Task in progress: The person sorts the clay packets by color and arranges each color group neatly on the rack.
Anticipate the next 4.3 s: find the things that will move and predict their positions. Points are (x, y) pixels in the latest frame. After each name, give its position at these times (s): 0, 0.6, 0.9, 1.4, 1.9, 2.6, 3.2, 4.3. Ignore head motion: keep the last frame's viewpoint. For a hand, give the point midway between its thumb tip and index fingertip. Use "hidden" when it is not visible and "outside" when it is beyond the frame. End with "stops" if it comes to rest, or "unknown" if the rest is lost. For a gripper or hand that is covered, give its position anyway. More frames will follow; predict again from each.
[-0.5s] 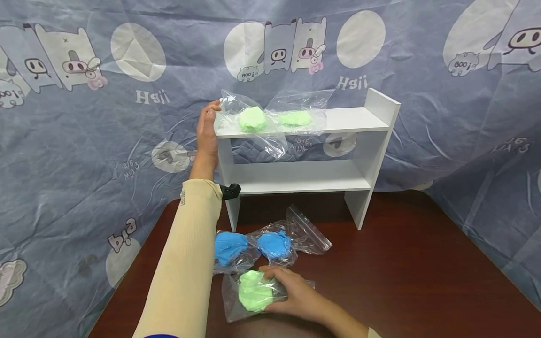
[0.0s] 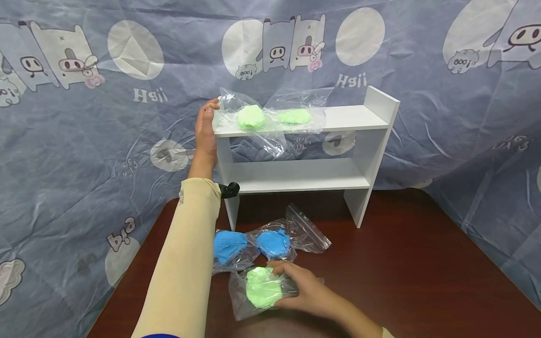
green clay packet: (263, 287) (273, 275) (279, 266) (299, 237) (321, 202) (347, 144) (351, 93) (380, 41)
right hand: (279, 292) (289, 281) (294, 271) (316, 244) (341, 213) (366, 153) (369, 99) (391, 49)

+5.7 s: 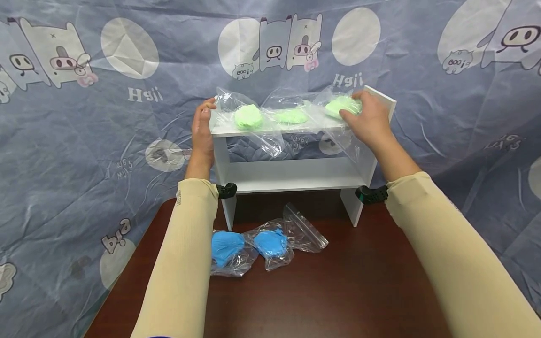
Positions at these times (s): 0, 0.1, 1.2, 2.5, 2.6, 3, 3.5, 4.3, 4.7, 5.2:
left hand: (218, 109) (218, 109) (219, 109) (218, 109) (219, 109) (218, 109) (216, 106) (212, 136) (215, 158) (244, 187)
right hand: (354, 102) (354, 101) (371, 87) (389, 97) stops

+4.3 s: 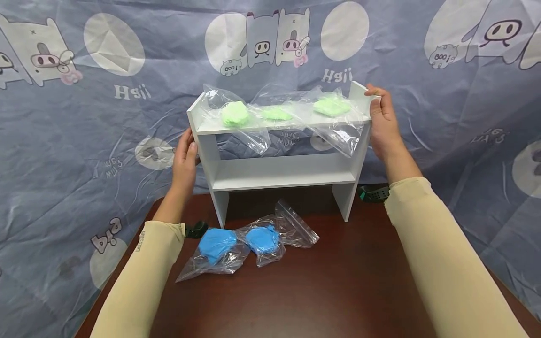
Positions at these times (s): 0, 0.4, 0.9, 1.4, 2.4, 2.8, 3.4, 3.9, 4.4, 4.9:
left hand: (198, 133) (203, 155) (232, 184) (265, 218) (271, 235) (271, 238) stops

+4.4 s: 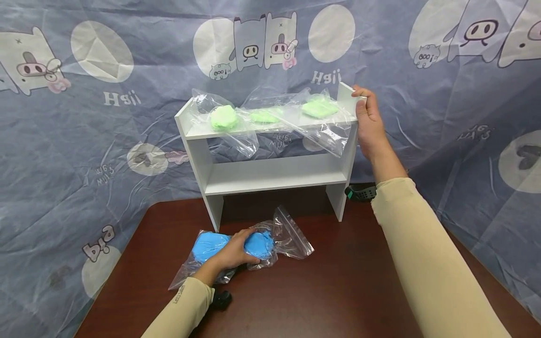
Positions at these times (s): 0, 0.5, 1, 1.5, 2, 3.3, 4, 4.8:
blue clay packet: (259, 245) (261, 247) (264, 245) (270, 239) (273, 220) (280, 179) (287, 178) (300, 172)
left hand: (264, 244) (265, 244) (269, 242) (276, 237) (278, 219) (284, 176) (288, 177) (301, 171)

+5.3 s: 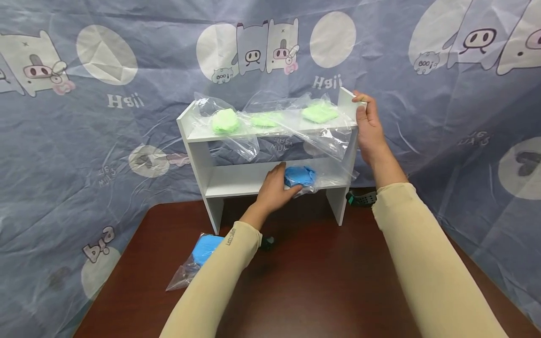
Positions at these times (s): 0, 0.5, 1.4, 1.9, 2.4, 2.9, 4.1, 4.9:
blue clay packet: (206, 249) (206, 249) (206, 249) (206, 249) (206, 249) (212, 252) (215, 249) (218, 247)
left hand: (298, 174) (283, 189) (246, 226) (233, 242) (220, 253) (219, 254) (220, 251) (220, 248)

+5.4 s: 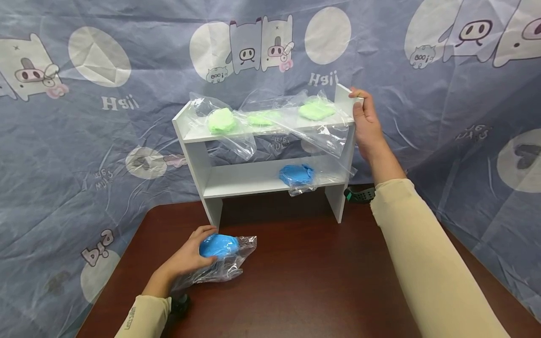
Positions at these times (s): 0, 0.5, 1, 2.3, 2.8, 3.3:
blue clay packet: (219, 246) (227, 236) (235, 215) (247, 174) stops
left hand: (225, 245) (232, 235) (237, 214) (249, 170) stops

